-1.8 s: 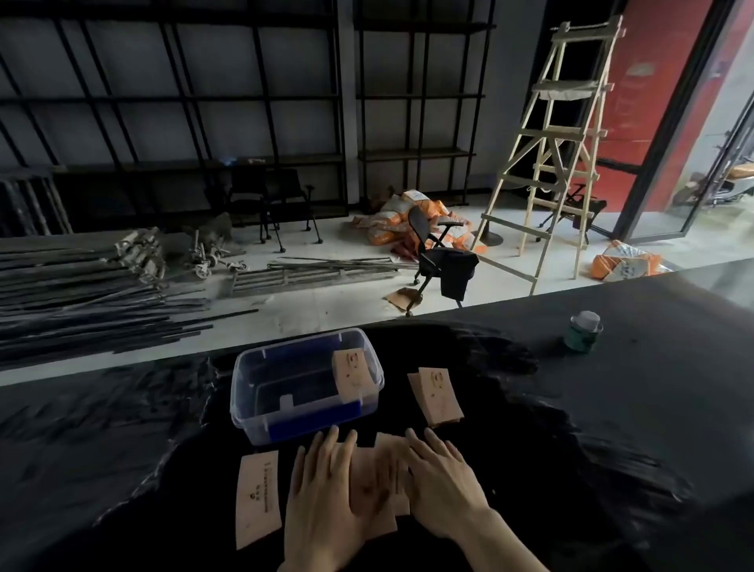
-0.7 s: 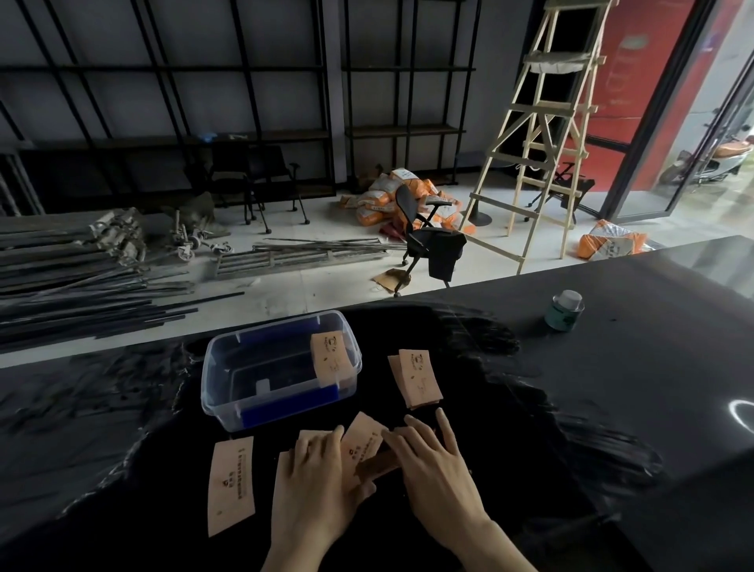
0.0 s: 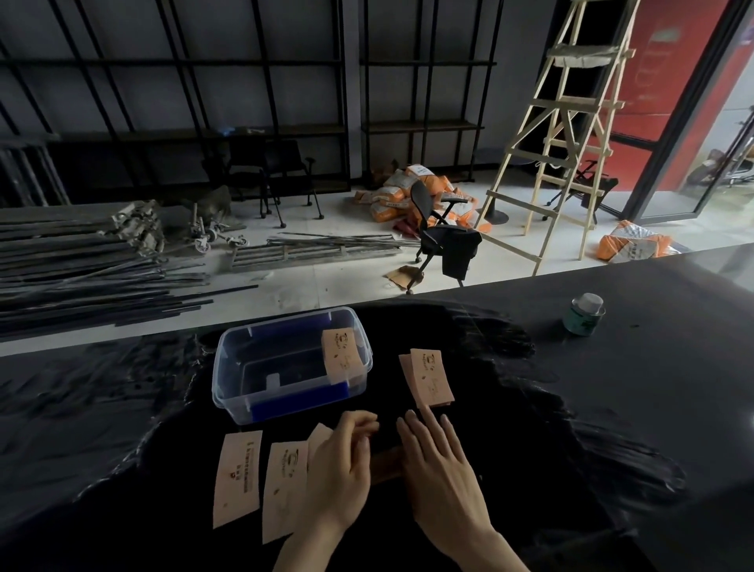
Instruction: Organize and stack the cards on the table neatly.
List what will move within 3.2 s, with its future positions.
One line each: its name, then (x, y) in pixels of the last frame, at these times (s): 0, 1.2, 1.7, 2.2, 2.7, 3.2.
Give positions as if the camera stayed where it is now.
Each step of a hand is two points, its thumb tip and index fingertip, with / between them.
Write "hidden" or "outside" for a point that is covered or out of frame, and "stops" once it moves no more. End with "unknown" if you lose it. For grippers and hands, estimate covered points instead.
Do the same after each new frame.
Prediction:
stack of brown cards: (386, 463) (360, 459) (353, 457) (331, 462) (335, 448) (335, 444)
brown card with line of text: (237, 478) (237, 478) (237, 478) (305, 434) hidden hidden
brown card with cup logo: (285, 488) (326, 452) hidden hidden hidden hidden
left hand: (364, 437)/(376, 421) (328, 465)/(313, 428) (337, 431)/(347, 413) (302, 442)/(302, 407) (328, 432)/(333, 411) (333, 450)/(342, 420)
right hand: (402, 471)/(402, 418) (385, 463)/(383, 430) (369, 465)/(365, 412) (353, 467)/(352, 429) (348, 463)/(346, 418) (351, 456)/(343, 410)

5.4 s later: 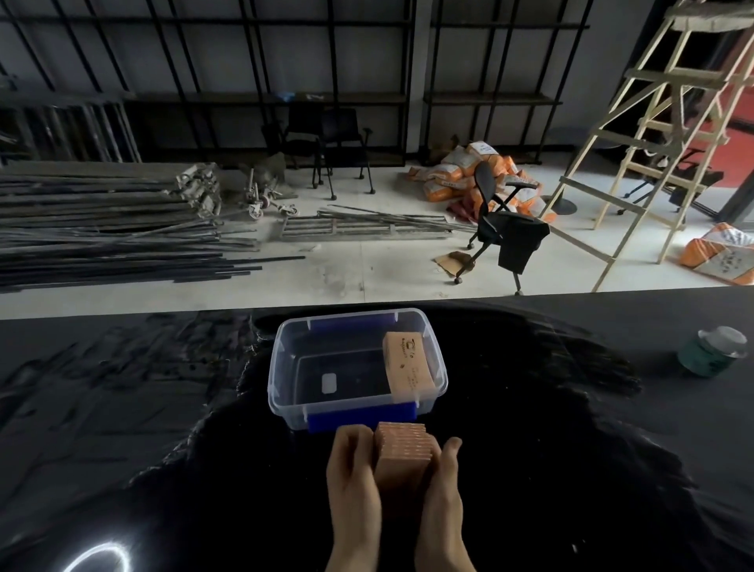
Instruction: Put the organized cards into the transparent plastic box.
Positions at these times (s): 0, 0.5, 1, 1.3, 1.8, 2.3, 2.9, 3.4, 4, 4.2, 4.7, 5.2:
stack of brown cards: hidden hidden (388, 442) (357, 454) (374, 450) (368, 453) (366, 454) (380, 436) (347, 377) (313, 367) (293, 369) (349, 360)
transparent plastic box with blue latches: (357, 367) (357, 367) (357, 367) (357, 367) (357, 367) (357, 367) (357, 367) (357, 367) (357, 367) (357, 367) (364, 378) (358, 390)

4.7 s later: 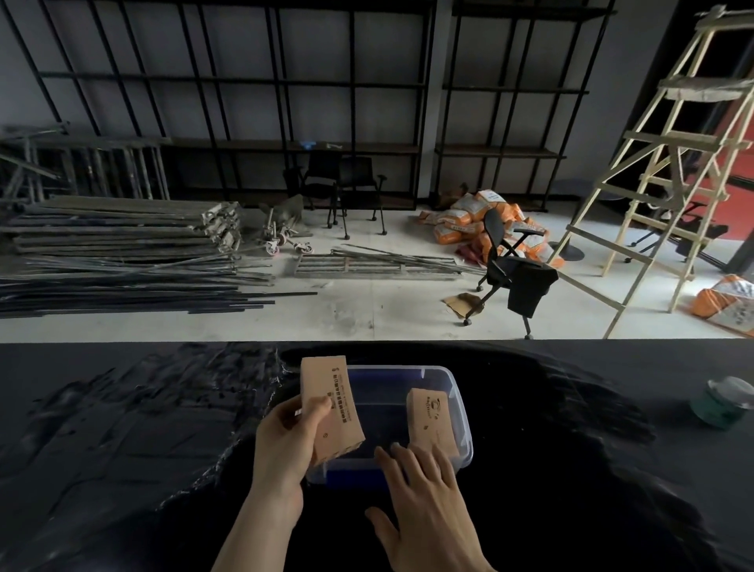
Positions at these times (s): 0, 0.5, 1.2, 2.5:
stack of brown cards: (331, 408) (377, 404) (397, 434) (398, 440)
left hand: (326, 395)/(322, 396) (371, 393)/(368, 398) (397, 430)/(359, 416) (390, 385)/(354, 350)
right hand: (363, 535)/(376, 466) (495, 440)/(511, 402) (487, 463)/(509, 425) (494, 415)/(512, 392)

